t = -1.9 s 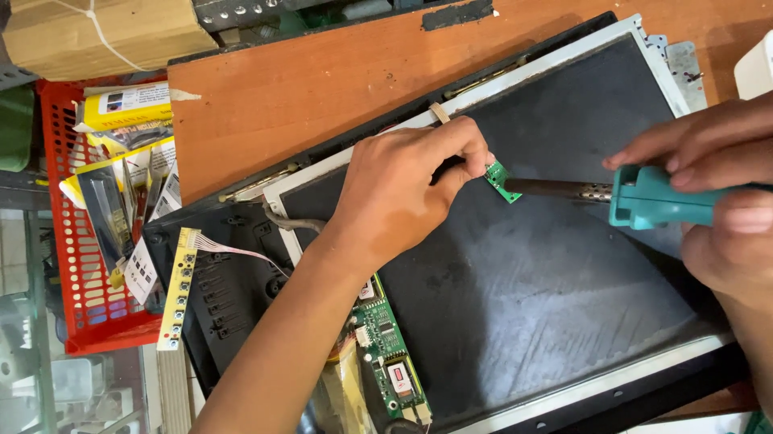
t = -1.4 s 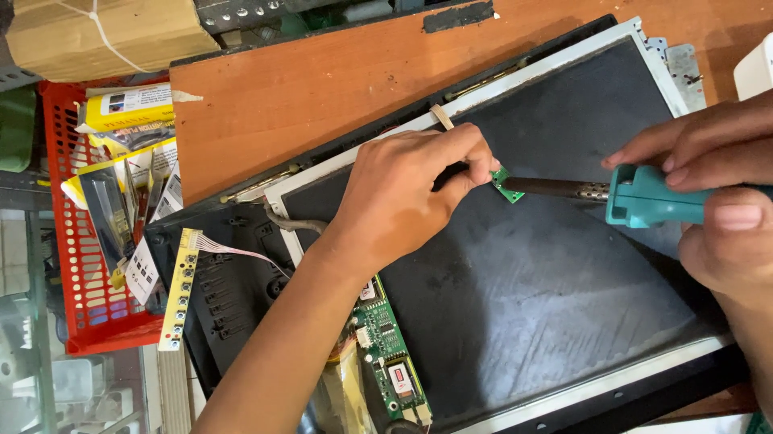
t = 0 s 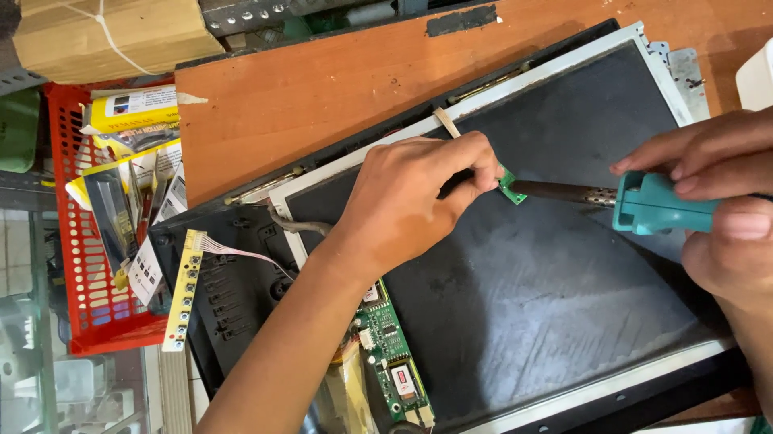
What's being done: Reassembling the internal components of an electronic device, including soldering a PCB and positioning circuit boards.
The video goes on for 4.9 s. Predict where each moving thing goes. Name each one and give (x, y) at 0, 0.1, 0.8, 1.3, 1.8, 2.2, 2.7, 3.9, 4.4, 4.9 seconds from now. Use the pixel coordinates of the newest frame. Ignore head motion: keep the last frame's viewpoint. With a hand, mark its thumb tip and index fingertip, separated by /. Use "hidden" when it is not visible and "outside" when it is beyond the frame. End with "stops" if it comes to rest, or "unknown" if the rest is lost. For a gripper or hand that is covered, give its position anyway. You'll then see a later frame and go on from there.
teal soldering iron: (667, 205) (667, 205) (680, 201) (669, 203) (668, 207) (679, 214) (676, 213) (676, 212) (685, 210) (684, 211)
left hand: (475, 177)/(477, 182) (473, 179)/(477, 182) (478, 173)/(476, 181) (460, 189)/(487, 202) (467, 184)/(489, 202) (465, 185)/(486, 202) (461, 190)/(487, 199) (460, 186)/(487, 198) (463, 184)/(487, 203) (463, 192)/(487, 208)
right hand: (752, 205)/(691, 196) (755, 208)/(687, 195) outside/(703, 188) (726, 211)/(660, 198) (724, 205)/(683, 202) (766, 213)/(695, 203) (754, 212)/(686, 204) (740, 206)/(684, 199) (767, 196)/(692, 202) (730, 193)/(674, 194)

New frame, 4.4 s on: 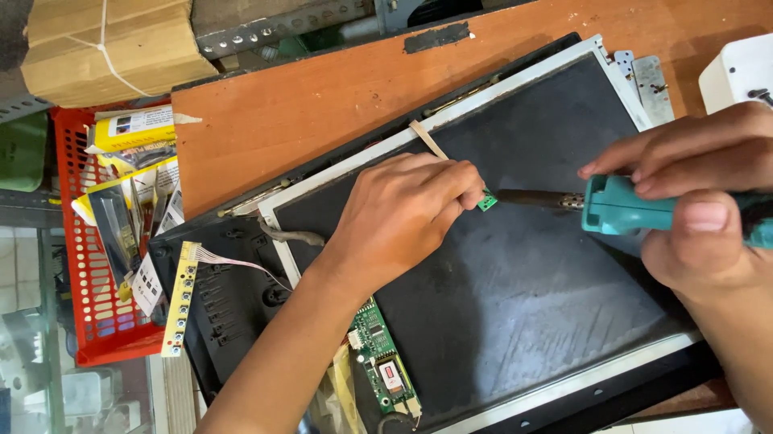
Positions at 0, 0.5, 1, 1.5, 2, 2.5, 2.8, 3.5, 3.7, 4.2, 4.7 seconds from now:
teal soldering iron: (640, 207) (635, 208) (689, 159) (689, 163) (678, 161) (679, 159) (677, 156) (680, 148) (729, 115) outside outside
small green and yellow circuit board: (486, 199) (487, 199) (440, 192) (370, 122) (309, 106) (307, 103) (328, 105) (301, 116) (301, 132) stops
left hand: (439, 189)/(459, 207) (439, 196)/(459, 211) (411, 145)/(437, 160) (388, 126)/(393, 115) (338, 118)/(332, 119) (336, 115)/(323, 116) (347, 123)/(344, 109) (297, 126)/(289, 118) (255, 105)/(267, 103) (277, 109)/(271, 96) (337, 361)/(356, 364)
right hand: (705, 191)/(651, 199) (669, 190)/(630, 192) outside/(703, 150) outside/(697, 149) outside/(689, 145) (760, 87)/(693, 137) (755, 87)/(695, 135) (770, 84)/(689, 144) outside/(751, 91) outside (741, 87)/outside

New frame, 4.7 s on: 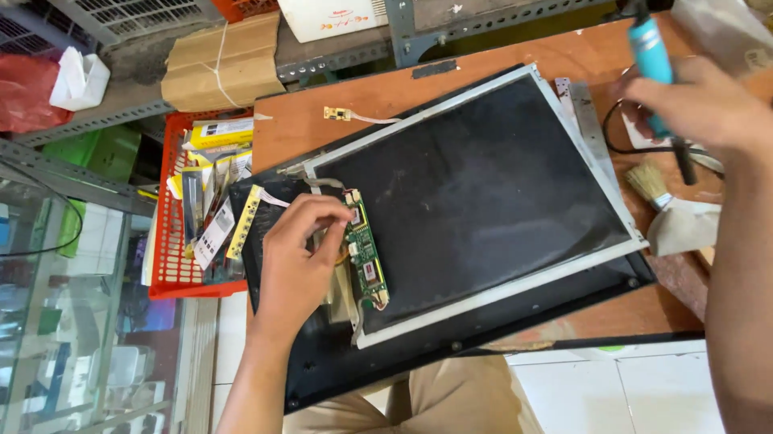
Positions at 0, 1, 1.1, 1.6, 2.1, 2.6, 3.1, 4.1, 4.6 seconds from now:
teal soldering iron: (658, 96) (592, 103) (579, 117) (593, 128) stops
long green inverter board: (365, 248) (365, 248) (365, 248) (365, 248) (362, 245) (348, 243) (330, 235) (359, 240) (360, 236)
translucent yellowish plastic sheet: (339, 283) (339, 283) (339, 283) (339, 283) (337, 242) (332, 230) (319, 247) (331, 245) (332, 247)
left hand: (343, 223)/(353, 220) (447, 241)/(467, 217) (456, 243)/(472, 213) (489, 280)/(492, 232) (372, 277)/(340, 260) (332, 282)/(349, 251) (333, 282)/(321, 269) (332, 290)/(306, 239) (342, 303)/(308, 244)
right hand: (614, 90)/(639, 123) (582, 118)/(603, 83) (570, 134)/(595, 85) (495, 241)/(492, 224) (627, 178)/(612, 167) (630, 172)/(617, 156) (569, 203)/(601, 167) (372, 273)/(377, 228) (369, 266)/(371, 231)

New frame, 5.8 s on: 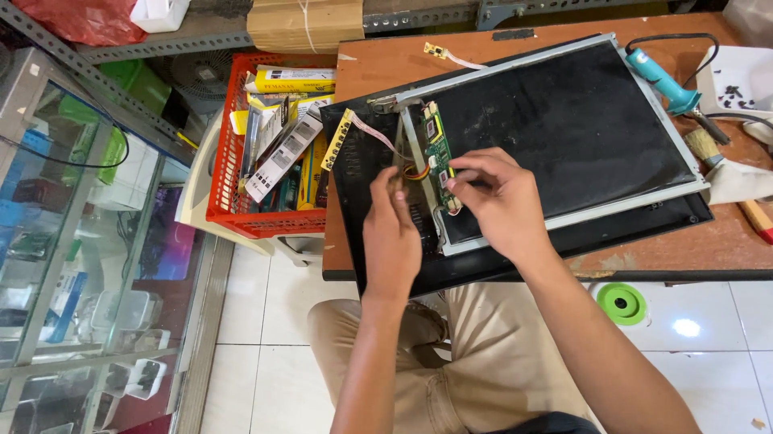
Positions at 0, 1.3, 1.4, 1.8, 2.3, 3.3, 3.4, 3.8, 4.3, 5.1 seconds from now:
long green inverter board: (441, 157) (450, 162) (446, 160) (438, 159) (430, 159) (423, 163) (424, 165) (421, 172) stops
translucent yellowish plastic sheet: (413, 175) (427, 154) (426, 153) (424, 153) (418, 155) (411, 167) (412, 167) (410, 170) (409, 178) (409, 177)
left hand: (395, 197)/(391, 169) (467, 207)/(435, 169) (458, 202)/(432, 170) (428, 180)/(416, 167) (407, 175)/(408, 165) (423, 184)/(398, 166) (423, 184)/(400, 164) (409, 163)/(401, 147) (419, 144)/(413, 133) (417, 139)/(420, 135)
right hand: (451, 185)/(452, 163) (470, 188)/(460, 165) (464, 188)/(456, 164) (444, 182)/(444, 149) (432, 198)/(429, 158) (433, 129)/(427, 112) (432, 128)/(426, 114) (431, 131)/(423, 119) (430, 136)/(424, 120) (432, 138)/(430, 118)

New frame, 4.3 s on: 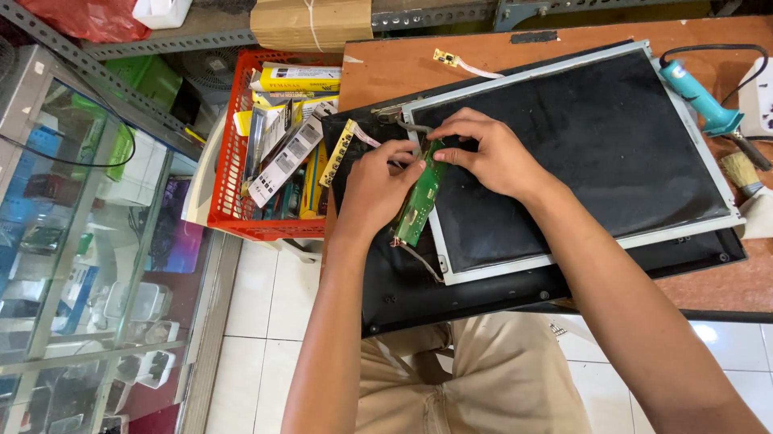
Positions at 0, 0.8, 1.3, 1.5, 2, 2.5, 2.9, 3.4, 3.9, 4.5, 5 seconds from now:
right hand: (435, 155)/(428, 137) (436, 156)/(435, 135) (434, 163)/(430, 138) (436, 161)/(426, 141) (433, 165)/(421, 160) (436, 162)/(425, 158) (437, 163)/(433, 149) (433, 165)/(431, 145) (436, 162)/(432, 161) (433, 162)/(432, 157) (432, 165)/(433, 150)

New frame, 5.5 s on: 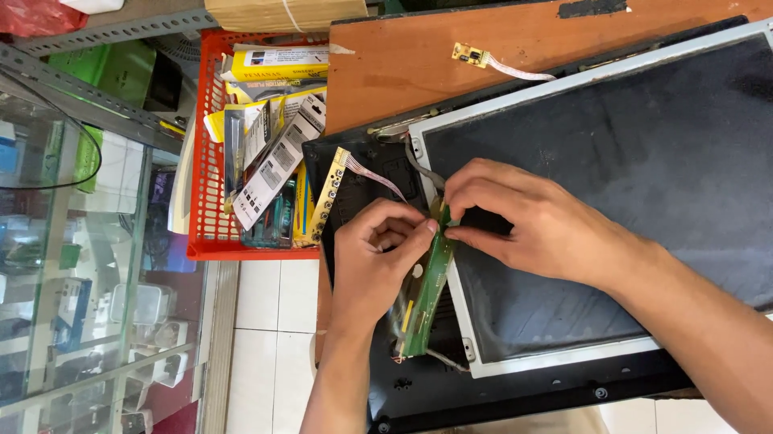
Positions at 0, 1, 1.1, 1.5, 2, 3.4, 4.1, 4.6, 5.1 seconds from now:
left hand: (433, 227)/(429, 227) (423, 223)/(431, 227) (426, 228)/(433, 216) (435, 235)/(433, 221) (431, 235)/(428, 227) (413, 274)/(413, 261) (410, 275)/(411, 261) (416, 278)/(416, 264) (420, 279)/(416, 266)
right hand: (451, 239)/(455, 221) (445, 243)/(437, 221) (445, 240)/(428, 221) (449, 236)/(442, 230) (448, 239)/(433, 238) (434, 287)/(427, 264) (428, 280)/(426, 267) (429, 279)/(427, 267) (429, 275)/(420, 259)

